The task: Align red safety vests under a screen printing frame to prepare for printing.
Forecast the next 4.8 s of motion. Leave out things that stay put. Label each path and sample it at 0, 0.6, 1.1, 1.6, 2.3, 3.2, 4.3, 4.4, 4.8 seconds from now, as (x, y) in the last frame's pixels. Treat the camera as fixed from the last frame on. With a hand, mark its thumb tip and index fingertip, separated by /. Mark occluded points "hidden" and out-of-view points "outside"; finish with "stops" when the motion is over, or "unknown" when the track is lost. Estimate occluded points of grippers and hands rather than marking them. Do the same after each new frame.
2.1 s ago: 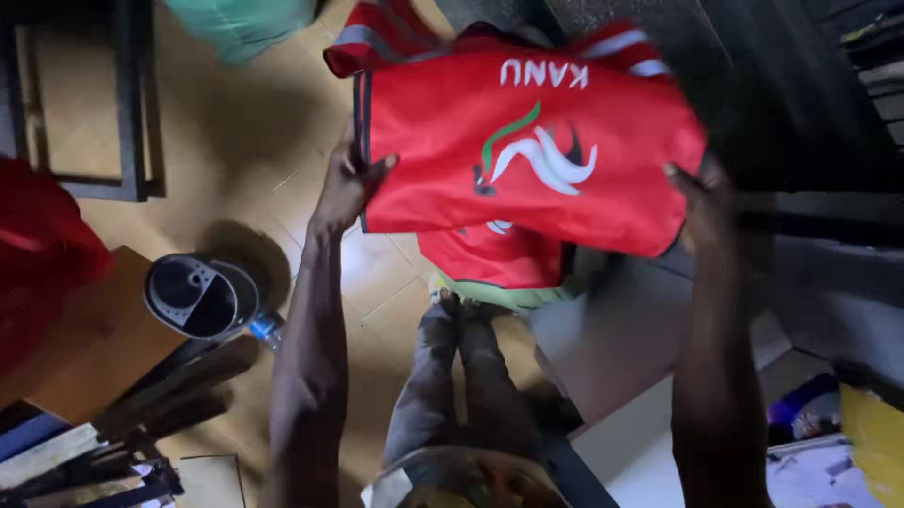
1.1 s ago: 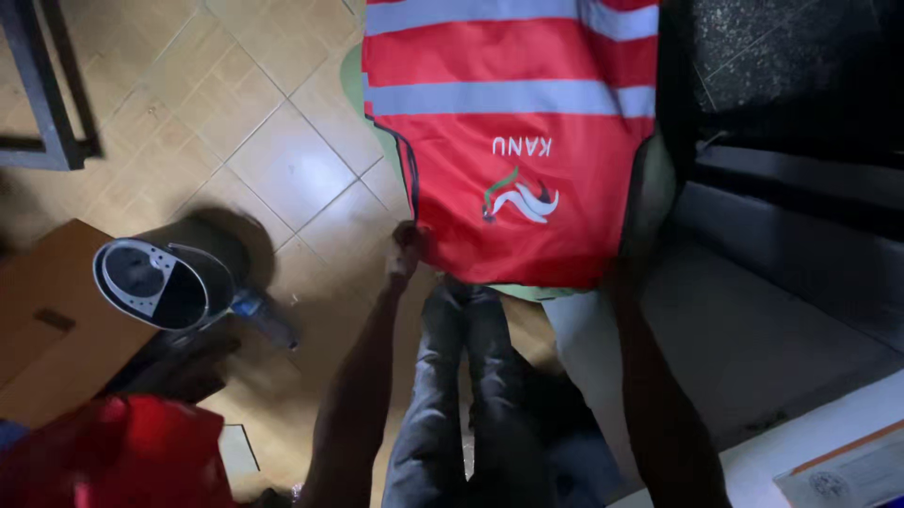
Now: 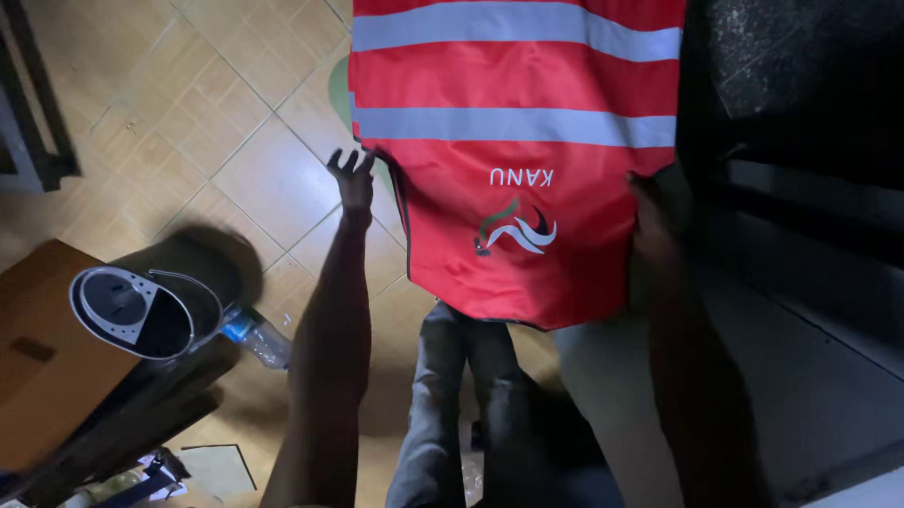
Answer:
left hand: (371, 156)/(344, 153) (424, 256)/(416, 241) (419, 306)/(421, 297) (465, 270)/(471, 263) (489, 236)/(487, 227) (503, 249)/(501, 200) (333, 460)/(335, 455) (320, 501)/(327, 491) outside
right hand: (632, 181)/(632, 180) (597, 230)/(617, 222) (568, 337)/(596, 318) (525, 244)/(517, 236) (550, 235)/(548, 223) (527, 277)/(529, 239) (403, 386)/(401, 379) (384, 420)/(386, 415) outside

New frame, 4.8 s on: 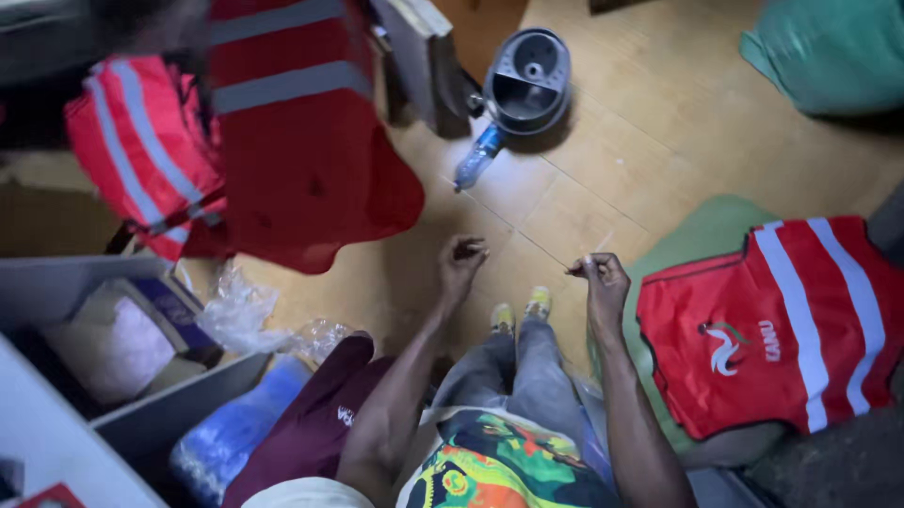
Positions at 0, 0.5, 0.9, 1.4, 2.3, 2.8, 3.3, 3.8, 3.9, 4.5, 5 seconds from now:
red safety vest with black marks: (304, 134) (294, 150) (272, 146) (283, 160) (269, 152) (253, 152) (268, 152) (318, 176) (307, 172) (272, 184) (256, 182)
left hand: (490, 251)/(480, 240) (349, 249)/(346, 242) (287, 228)/(254, 209) (273, 226)/(248, 200) (265, 227)/(239, 200) (268, 228)/(243, 200) (263, 226)/(235, 202) (256, 265)/(264, 259) (254, 275)/(252, 271) (222, 275)/(223, 280) (212, 275)/(209, 281)
right hand: (587, 256)/(584, 261) (444, 220)/(442, 227) (332, 234)/(323, 203) (296, 215)/(300, 173) (318, 200)/(341, 159) (283, 222)/(295, 181) (332, 197)/(343, 170) (447, 239)/(453, 241) (452, 252)/(457, 253) (421, 248)/(432, 248) (411, 263)/(416, 262)

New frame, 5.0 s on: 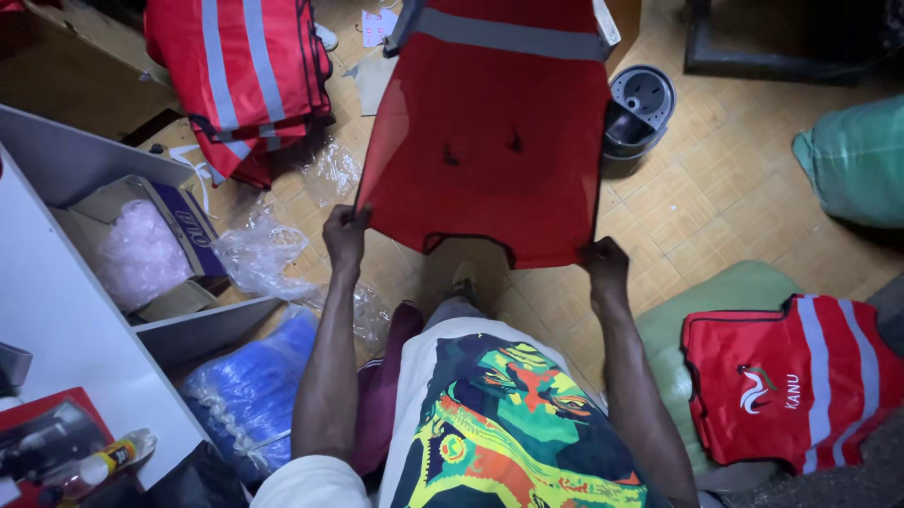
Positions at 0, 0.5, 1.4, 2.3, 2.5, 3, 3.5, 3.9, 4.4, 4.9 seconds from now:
red safety vest with black marks: (492, 130) (453, 97) (453, 97) (446, 88) (432, 83) (420, 72) (325, 49) outside outside hidden
red safety vest with black marks: hidden hidden hidden hidden hidden hidden hidden (887, 43) (887, 43) (678, 89)
left hand: (368, 206)/(359, 211) (294, 206)/(274, 196) (393, 203)/(387, 201) (455, 179)/(438, 140) (452, 171)/(438, 133) (450, 166)/(436, 130) (441, 192)/(440, 187) (499, 225)/(504, 219) (525, 246)/(528, 250) (544, 240)/(544, 210)
right hand: (581, 250)/(587, 250) (530, 255)/(531, 246) (582, 254)/(576, 250) (457, 191)/(466, 156) (453, 178)/(467, 143) (463, 158)/(474, 125) (480, 223)/(475, 215) (540, 239)/(528, 227) (553, 249)/(541, 247) (556, 235)/(564, 208)

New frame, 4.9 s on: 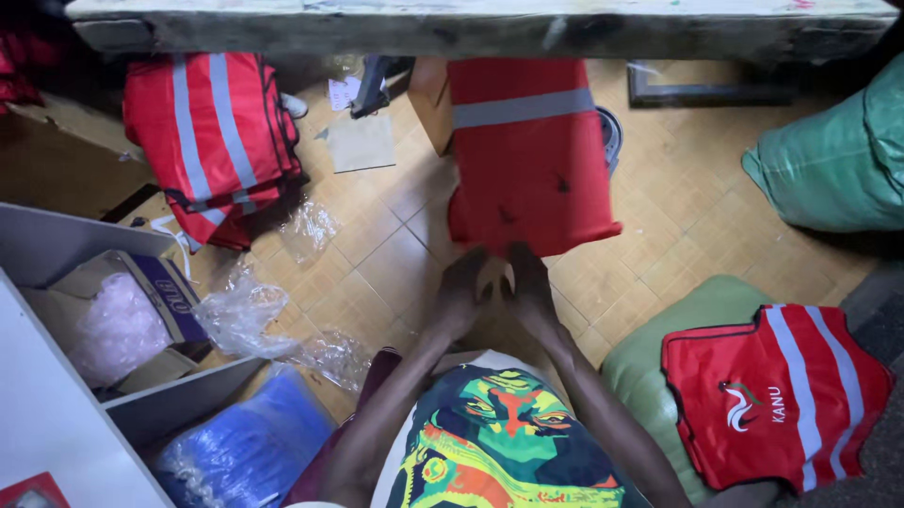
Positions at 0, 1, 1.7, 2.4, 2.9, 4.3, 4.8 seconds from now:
red safety vest with black marks: (528, 155) (412, 154) (427, 163) (411, 172) (397, 170) (389, 157) (393, 153)
left hand: (490, 281)/(487, 253) (435, 259)/(424, 214) (370, 230)/(364, 216) (343, 271)/(336, 270) (346, 277)/(337, 260) (442, 238)/(420, 205) (439, 238)/(420, 205)
right hand: (504, 274)/(508, 249) (458, 228)/(467, 194) (528, 224)/(531, 222) (544, 278)/(560, 261) (536, 294)/(544, 278) (459, 224)/(465, 194) (455, 232)/(464, 200)

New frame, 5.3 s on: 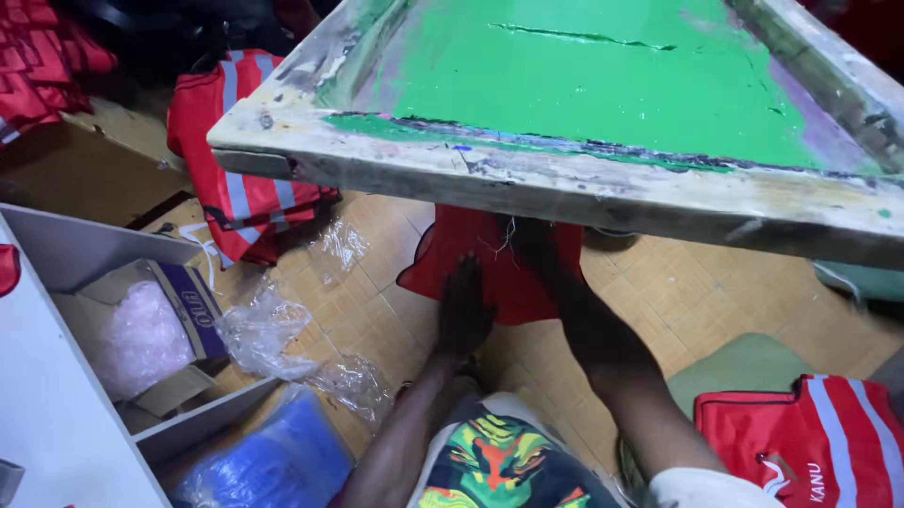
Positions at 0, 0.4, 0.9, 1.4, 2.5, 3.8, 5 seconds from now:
red safety vest with black marks: (494, 257) (511, 256) (510, 275) (500, 257) (513, 258) (519, 241) (507, 248)
left hand: (498, 301)/(482, 265) (514, 287)/(498, 259) (525, 230)/(517, 218) (442, 215)/(431, 212) (389, 332)/(382, 320) (496, 333)/(501, 323) (519, 340)/(517, 309)
right hand: (538, 187)/(546, 182) (530, 249)/(563, 222) (539, 285)/(561, 257) (539, 283)/(563, 254) (589, 351)/(594, 348) (570, 355)/(563, 350) (541, 342)/(531, 337)

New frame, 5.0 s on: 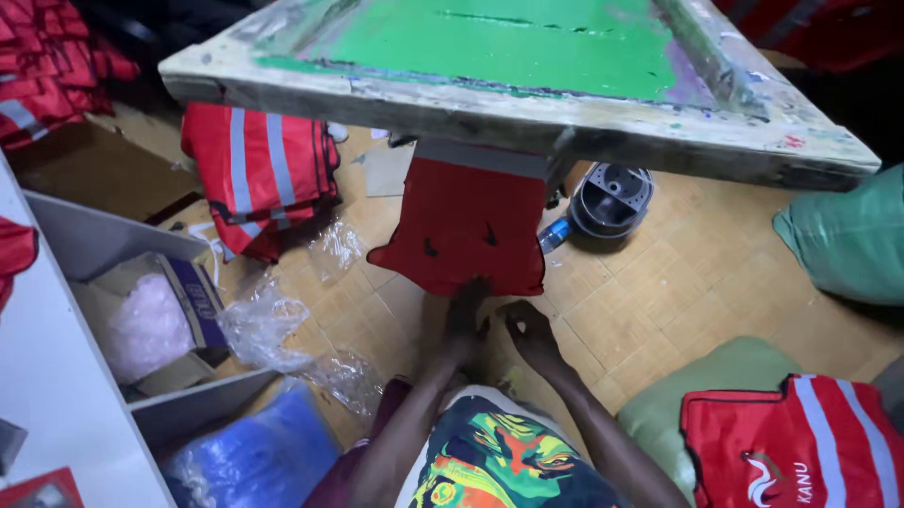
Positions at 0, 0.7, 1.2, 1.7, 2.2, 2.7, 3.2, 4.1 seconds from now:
red safety vest with black marks: (466, 214) (362, 188) (245, 132) (245, 132) hidden hidden hidden hidden
red safety vest with black marks: (812, 28) (812, 28) (812, 28) (812, 28) (530, 216) (508, 215) (519, 219) (510, 224)
left hand: (490, 317)/(488, 286) (365, 281)/(356, 257) (455, 318)/(461, 309) (480, 346)/(491, 334) (486, 322)/(491, 283) (468, 321)/(485, 281) (489, 309)/(491, 265) (471, 301)/(481, 258)
right hand: (507, 315)/(498, 310) (510, 323)/(500, 319) (489, 324)/(476, 319) (492, 364)/(492, 360) (483, 305)/(494, 275) (524, 289)/(540, 258) (530, 273)/(543, 243) (529, 258)/(543, 240)

